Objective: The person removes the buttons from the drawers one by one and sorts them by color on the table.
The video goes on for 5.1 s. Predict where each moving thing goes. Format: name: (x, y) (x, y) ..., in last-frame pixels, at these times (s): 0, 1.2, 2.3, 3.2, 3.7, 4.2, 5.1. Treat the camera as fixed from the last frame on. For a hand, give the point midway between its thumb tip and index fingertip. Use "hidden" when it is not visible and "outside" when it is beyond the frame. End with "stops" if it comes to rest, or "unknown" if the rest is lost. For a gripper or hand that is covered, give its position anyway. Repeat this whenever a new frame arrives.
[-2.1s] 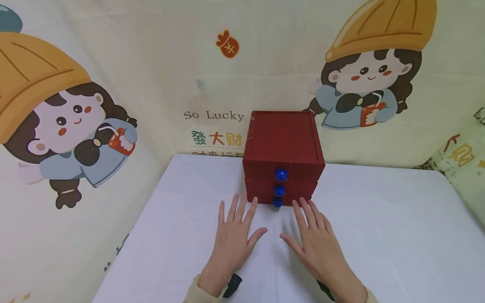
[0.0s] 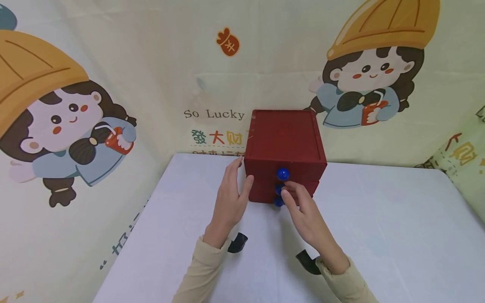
red drawer with blue knob: (284, 171) (285, 171) (284, 170) (284, 174) (284, 176) (284, 177) (284, 183)
left hand: (247, 166) (247, 151) stops
right hand: (283, 189) (278, 179) (278, 176) (278, 183) (278, 187) (279, 189) (278, 199)

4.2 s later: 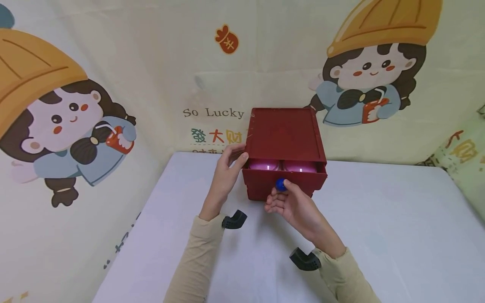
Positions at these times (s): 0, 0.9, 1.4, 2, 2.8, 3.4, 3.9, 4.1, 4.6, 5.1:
red drawer with blue knob: (284, 176) (284, 182) (285, 184) (286, 187) (286, 190) (287, 191) (287, 193) stops
right hand: (279, 188) (278, 199) (278, 204) (279, 212) (278, 220) (278, 224) (279, 229) (279, 231) (278, 236) (277, 239)

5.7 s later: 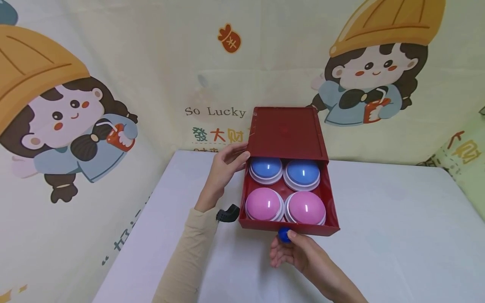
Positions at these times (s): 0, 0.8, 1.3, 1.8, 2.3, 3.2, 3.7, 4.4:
right hand: (278, 241) (279, 242) (281, 248) (293, 254) (301, 247) (322, 220) (319, 210) (312, 205)

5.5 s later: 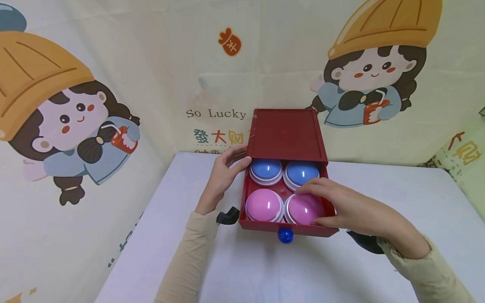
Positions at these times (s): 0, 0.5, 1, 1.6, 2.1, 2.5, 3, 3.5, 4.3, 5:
pink dome button with white base: (305, 210) (305, 210) (305, 209) (305, 210) (305, 209) (306, 207) (307, 205) (311, 198) (324, 188) (336, 186)
right hand: (305, 215) (304, 214) (303, 217) (301, 217) (303, 218) (304, 216) (305, 209) (311, 200) (326, 192) (338, 189)

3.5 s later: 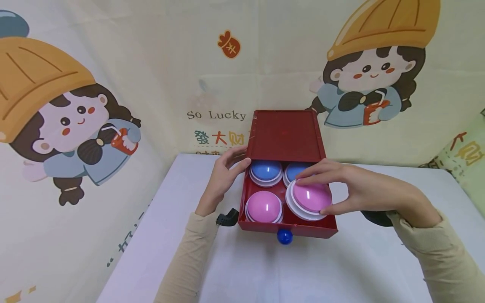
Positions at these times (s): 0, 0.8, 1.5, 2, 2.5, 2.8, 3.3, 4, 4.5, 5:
pink dome button with white base: (309, 199) (323, 188) (334, 187) (344, 183) (351, 178) (352, 176) (349, 179) (345, 183) (342, 188) (340, 193)
right hand: (310, 201) (324, 193) (337, 190) (347, 186) (356, 181) (356, 179) (351, 181) (344, 183) (341, 189) (339, 193)

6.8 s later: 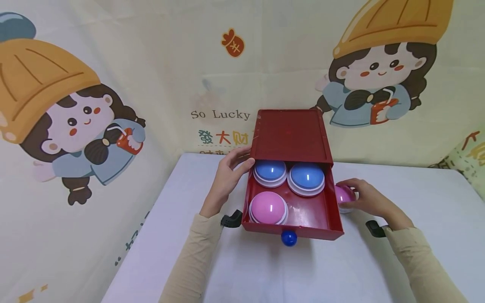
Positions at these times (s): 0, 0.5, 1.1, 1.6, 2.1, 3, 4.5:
right hand: (340, 197) (343, 189) (349, 174) (348, 169) (335, 160) (307, 158) (267, 189)

